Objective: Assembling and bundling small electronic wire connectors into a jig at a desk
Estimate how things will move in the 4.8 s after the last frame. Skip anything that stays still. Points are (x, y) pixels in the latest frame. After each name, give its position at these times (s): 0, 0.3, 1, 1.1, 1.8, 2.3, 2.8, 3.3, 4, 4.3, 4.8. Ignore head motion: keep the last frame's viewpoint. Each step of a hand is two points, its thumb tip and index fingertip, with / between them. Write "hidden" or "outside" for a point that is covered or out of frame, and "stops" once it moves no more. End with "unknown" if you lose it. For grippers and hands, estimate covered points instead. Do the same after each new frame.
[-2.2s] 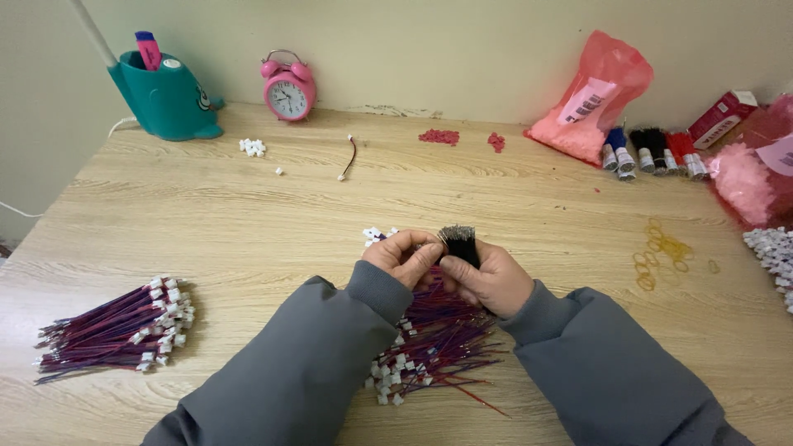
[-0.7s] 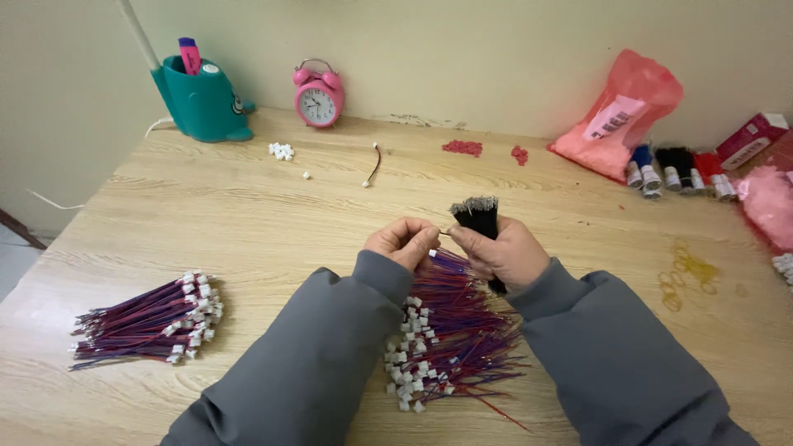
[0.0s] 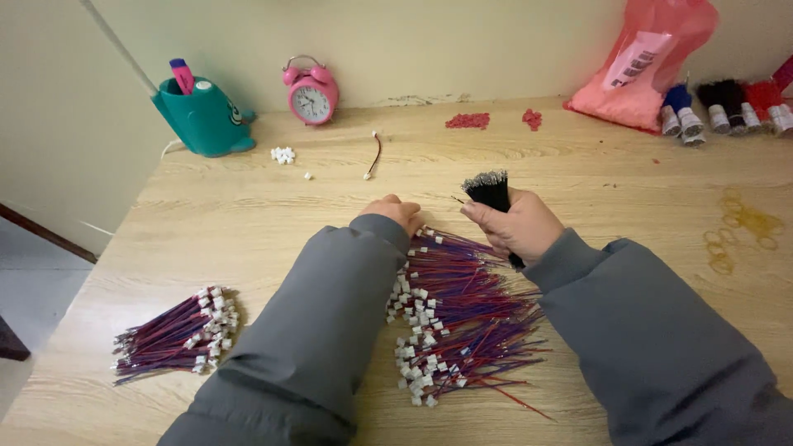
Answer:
bundle of black wires: (492, 198) (492, 199) (492, 201) (489, 203) (485, 207) (479, 211) (478, 211) (471, 218) stops
white connector with red and blue wires: hidden hidden (476, 268) (477, 268) (464, 252) (459, 246) (447, 225) (447, 233) (446, 235) (445, 235) (461, 245)
left hand: (422, 220)/(418, 208) (432, 231)/(433, 223) (453, 264)/(448, 251) (452, 266)/(448, 255) (442, 255)/(446, 246) (444, 241)/(444, 233) (433, 231)/(434, 218) (430, 232)/(436, 225) (431, 235)/(437, 227) (428, 232)/(434, 224) (436, 234)/(438, 228)
right hand: (466, 207)/(484, 218) (468, 202)/(483, 213) (463, 209)/(473, 211) (464, 211)/(475, 214) (458, 215)/(473, 224) (455, 223)/(472, 232) (453, 226)/(457, 218) (451, 232)/(455, 226) (453, 234)/(458, 229) (452, 230)/(455, 231) (448, 230)/(449, 229)

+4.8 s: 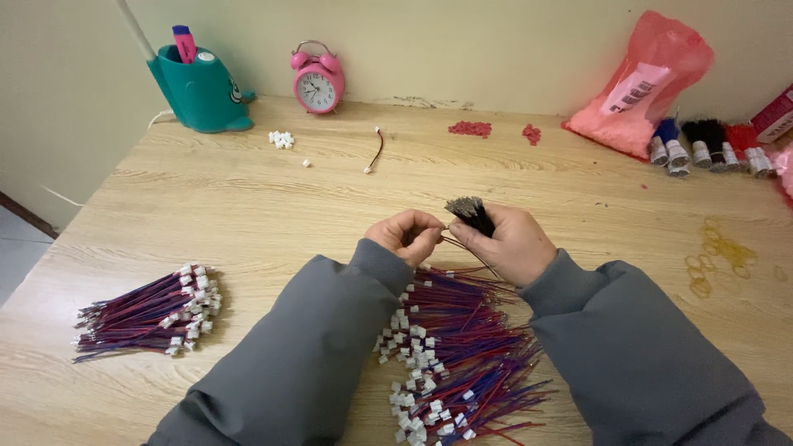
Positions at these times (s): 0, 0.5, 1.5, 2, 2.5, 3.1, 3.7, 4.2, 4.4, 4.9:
bundle of black wires: (475, 217) (477, 214) (470, 219) (465, 222) (464, 223) (465, 221) (492, 203) (497, 204) (489, 213) (521, 190)
white connector with red and blue wires: (461, 245) (454, 237) (449, 230) (445, 233) (447, 232) (451, 233) (458, 228) (433, 208) stops
left hand: (437, 232)/(440, 226) (434, 231)/(441, 225) (431, 226)/(436, 220) (434, 229)/(439, 224) (433, 228)/(438, 222) (436, 229)/(442, 224) (415, 211)/(417, 205) (426, 225)/(429, 206) (437, 218)/(430, 190) (407, 202)/(407, 199)
right hand: (454, 227)/(455, 226) (455, 231)/(459, 224) (457, 228)/(468, 230) (449, 233)/(454, 230) (440, 233)/(451, 231) (446, 230)/(454, 230) (466, 211)/(475, 213) (477, 205)/(488, 226) (467, 212)/(481, 230) (492, 192)/(499, 192)

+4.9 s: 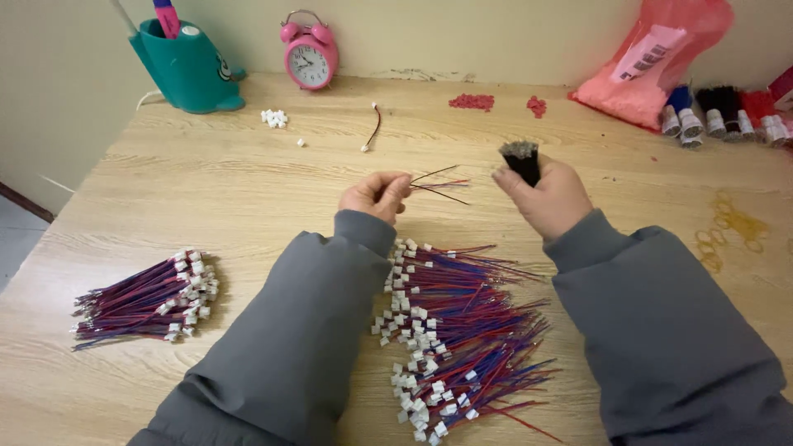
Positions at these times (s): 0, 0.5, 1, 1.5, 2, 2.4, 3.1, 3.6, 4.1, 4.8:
bundle of black wires: (524, 165) (487, 188) (482, 191) (486, 192) (483, 194) (483, 193) (476, 198) (477, 193) (475, 194) (470, 199)
white connector with red and blue wires: hidden hidden (463, 258) (460, 225) (446, 214) (451, 212) (460, 228) (452, 217) stops
left hand: (406, 180)/(406, 178) (444, 225)/(440, 202) (432, 257)/(433, 245) (430, 212)/(431, 201) (436, 212)/(435, 194) (433, 211)/(437, 197) (439, 210)/(437, 207) (429, 207)/(434, 199) (430, 208)/(437, 198) (437, 211)/(440, 200)
right hand: (494, 168)/(502, 168) (461, 200)/(466, 202) (460, 197)/(465, 201) (456, 207)/(461, 201) (456, 210)/(461, 203) (457, 205)/(461, 200) (459, 212)/(463, 210) (455, 206)/(459, 204) (455, 204)/(458, 206) (446, 202)/(450, 207)

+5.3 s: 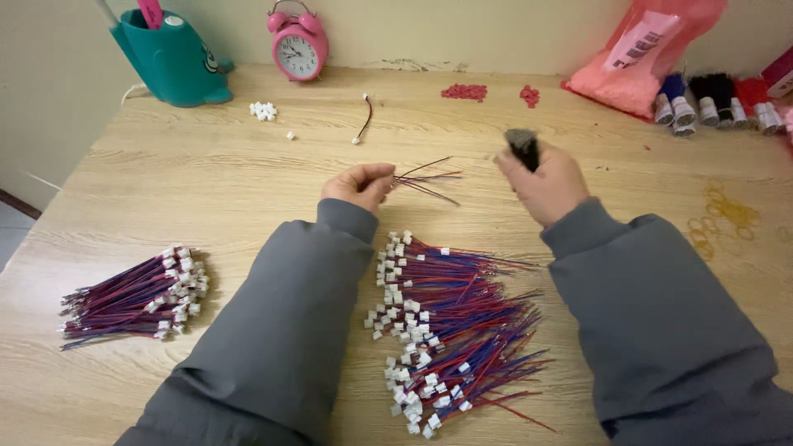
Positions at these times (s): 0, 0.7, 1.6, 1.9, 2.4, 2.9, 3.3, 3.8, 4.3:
bundle of black wires: (525, 151) (499, 161) (489, 170) (482, 176) (461, 199) (468, 188) stops
white connector with red and blue wires: hidden (451, 247) (469, 243) (472, 230) (444, 215) stops
left hand: (392, 180)/(393, 168) (416, 245)/(417, 233) (449, 246)/(450, 241) (445, 228)/(453, 219) (435, 202)/(433, 198) (428, 206)/(432, 196) (425, 208)/(426, 187) (424, 209)/(424, 192) (427, 209)/(427, 185)
right hand: (498, 157)/(506, 172) (476, 152)/(489, 173) (465, 165)/(476, 180) (464, 192)/(463, 181) (449, 213)/(438, 198) (450, 208)/(452, 200) (447, 205)/(449, 199) (454, 199)/(452, 199) (450, 198)/(461, 214)

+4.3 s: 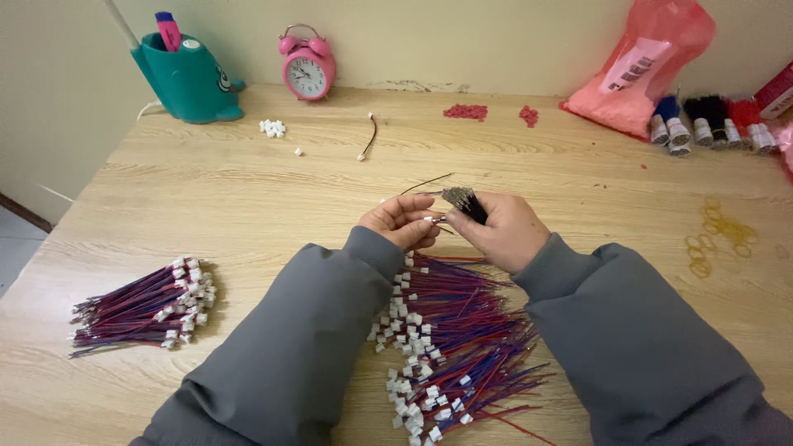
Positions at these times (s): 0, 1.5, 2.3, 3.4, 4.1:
bundle of black wires: (467, 206) (466, 206) (462, 207) (513, 176) (479, 198)
white connector with red and blue wires: (444, 224) (446, 225) (443, 224) (434, 212) (429, 216)
left hand: (429, 224)/(429, 201) (428, 224)/(428, 205) (428, 224)/(430, 213) (398, 208)/(403, 193) (424, 267)/(423, 255)
right hand: (451, 213)/(462, 229) (452, 213)/(457, 219) (446, 216)/(455, 220) (493, 181)/(499, 194) (459, 194)/(467, 207)

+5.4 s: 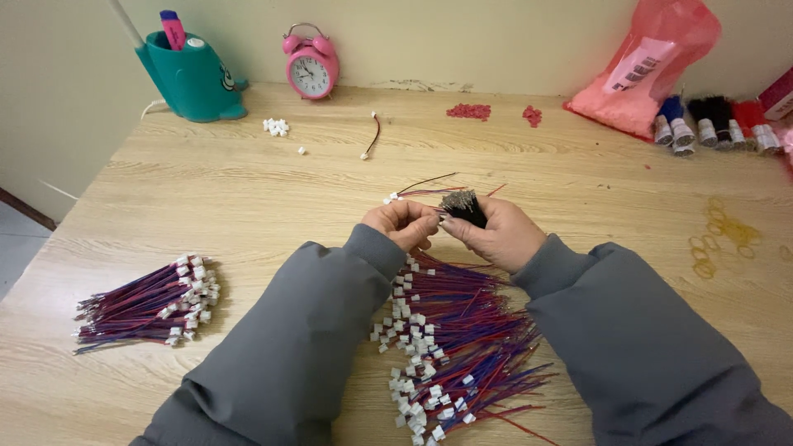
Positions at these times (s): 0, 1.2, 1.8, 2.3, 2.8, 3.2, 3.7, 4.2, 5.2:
bundle of black wires: (466, 208) (467, 206) (465, 207) (467, 206) (460, 210) (483, 192) (504, 181) (481, 195) (463, 211)
white connector with red and blue wires: hidden hidden hidden hidden hidden hidden hidden (457, 266) (453, 245)
left hand: (435, 218)/(433, 216) (422, 205)/(431, 213) (425, 207)/(432, 212) (424, 207)/(432, 213) (431, 211)/(434, 216) (418, 200)/(418, 204) (412, 219)/(410, 195) (430, 261)/(427, 249) (432, 222)/(430, 216)
right hand: (445, 217)/(454, 221) (448, 217)/(448, 211) (451, 215)/(449, 216) (450, 213)/(450, 214) (442, 216)/(444, 218) (463, 205)/(472, 220) (482, 182)/(489, 199) (463, 195)/(472, 210) (444, 222)/(451, 229)

